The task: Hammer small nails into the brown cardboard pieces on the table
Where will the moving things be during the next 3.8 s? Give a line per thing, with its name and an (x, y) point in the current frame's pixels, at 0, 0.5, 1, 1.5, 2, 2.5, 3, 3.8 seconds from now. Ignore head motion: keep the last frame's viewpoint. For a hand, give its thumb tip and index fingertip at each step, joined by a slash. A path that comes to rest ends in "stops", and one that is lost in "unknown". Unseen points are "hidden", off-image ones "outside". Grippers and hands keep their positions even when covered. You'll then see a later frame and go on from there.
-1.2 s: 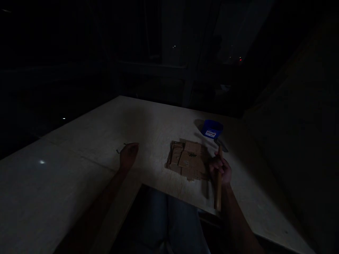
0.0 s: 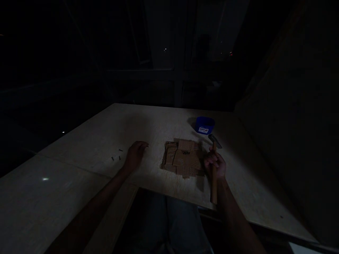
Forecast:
small dark nail: (147, 147) (178, 147) (181, 148) (183, 150) stops
left hand: (145, 145)/(147, 146) (181, 148)/(178, 149) (177, 148)/(182, 150) (180, 151)/(184, 152) stops
right hand: (214, 152)/(214, 150) (210, 151)/(212, 149) (207, 150)/(207, 148) stops

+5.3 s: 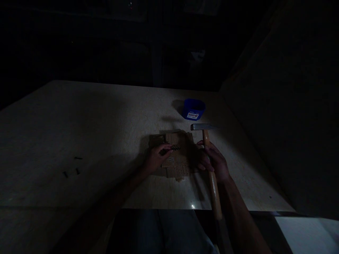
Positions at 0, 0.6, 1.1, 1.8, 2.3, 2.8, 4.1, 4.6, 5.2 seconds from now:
wooden-handled hammer: (211, 169) (191, 163) (193, 165) (195, 167) (200, 169) (202, 168) (208, 167) (208, 169) (206, 170)
small dark nail: (77, 171) (77, 171) (77, 171) (77, 171) (77, 171) (77, 171) hidden (148, 145) (169, 146)
left hand: (171, 151)/(172, 147) (171, 151)/(171, 146) (170, 152)/(169, 149) (172, 150)/(177, 149) (173, 150)/(175, 149) (164, 146)/(167, 139) (71, 176)/(83, 173) (148, 149)/(150, 147) (169, 147)/(170, 145)
right hand: (204, 147)/(199, 145) (185, 163)/(179, 156) (185, 166)/(179, 159) (188, 146)/(185, 145) (194, 148)/(190, 144) (196, 148)/(191, 144) (205, 151)/(207, 145) (204, 149)/(204, 145) (200, 148)/(196, 145)

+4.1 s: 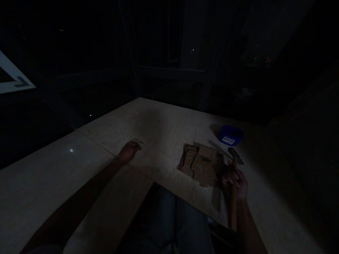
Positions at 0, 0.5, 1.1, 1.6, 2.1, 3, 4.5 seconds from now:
wooden-handled hammer: (234, 186) (233, 186) (230, 185) (230, 185) (230, 185) (230, 185) (226, 174)
small dark nail: hidden (187, 147) (201, 154) (201, 157) (202, 157) (203, 157) hidden
left hand: (136, 150)/(140, 151) (186, 148)/(187, 149) (200, 155)/(201, 155) (200, 157)/(201, 157) (200, 159)/(203, 158) (200, 160)/(204, 159) (199, 161)/(200, 155)
right hand: (234, 170)/(236, 166) (233, 167)/(233, 164) (229, 165)/(226, 162) (228, 165)/(225, 162) (227, 165)/(226, 162) (228, 165)/(225, 162) (213, 160)/(209, 160)

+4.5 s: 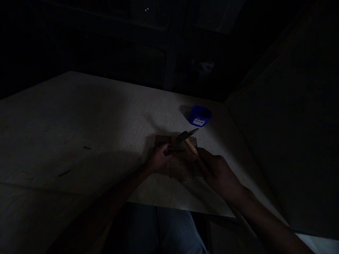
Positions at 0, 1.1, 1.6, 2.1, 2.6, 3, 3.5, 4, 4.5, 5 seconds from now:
wooden-handled hammer: (209, 173) (203, 175) (197, 180) (202, 181) (214, 184) (216, 182) (214, 179) (216, 182) (212, 183) (211, 184)
small dark nail: (64, 174) (64, 174) (64, 174) (64, 174) (64, 174) (60, 175) (55, 177) (147, 160) (179, 152) (178, 150)
left hand: (173, 153)/(174, 146) (175, 153)/(177, 151) (176, 152)/(178, 150) (177, 154)/(178, 150) (164, 151)/(163, 137) (71, 177)/(69, 166) (61, 175)/(67, 174) (144, 155)/(143, 152) (173, 150)/(174, 149) (173, 150)/(176, 150)
right hand: (192, 158)/(186, 157) (191, 157)/(188, 162) (196, 156)/(191, 160) (202, 157)/(196, 156) (216, 160)/(212, 157) (218, 162)/(217, 155) (217, 162)/(216, 154) (220, 162)/(219, 157) (216, 160)/(220, 159) (212, 159)/(213, 159)

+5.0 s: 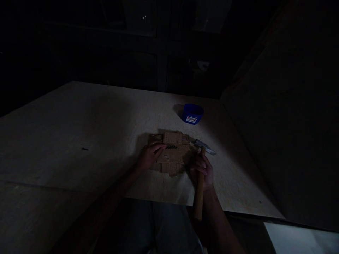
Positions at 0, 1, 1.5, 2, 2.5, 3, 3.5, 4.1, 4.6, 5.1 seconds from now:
wooden-handled hammer: (201, 179) (200, 178) (201, 179) (200, 178) (201, 183) (194, 169) (185, 169) (184, 171) (183, 170) (187, 171)
right hand: (202, 154)/(203, 154) (201, 154)/(202, 154) (201, 154)/(202, 154) (200, 154)/(202, 156) (204, 152)/(197, 153) (178, 153)/(176, 142) (171, 157)/(169, 145) (170, 160)/(166, 150) (175, 150)/(177, 152) (183, 152)/(185, 151)

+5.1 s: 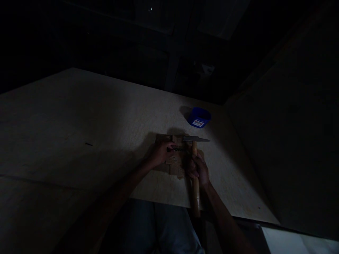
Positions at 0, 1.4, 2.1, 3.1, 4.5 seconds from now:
wooden-handled hammer: (195, 175) (196, 174) (198, 175) (204, 174) (201, 175)
small dark nail: (89, 144) (89, 144) (89, 144) (84, 145) (172, 142)
left hand: (173, 152)/(177, 146) (177, 151)/(180, 150) (148, 138)/(150, 128) (82, 146)/(88, 146) (172, 144)/(169, 141)
right hand: (193, 155)/(193, 155) (192, 155)/(189, 148) (195, 156)/(191, 148) (204, 157)/(203, 152) (198, 155)/(195, 147)

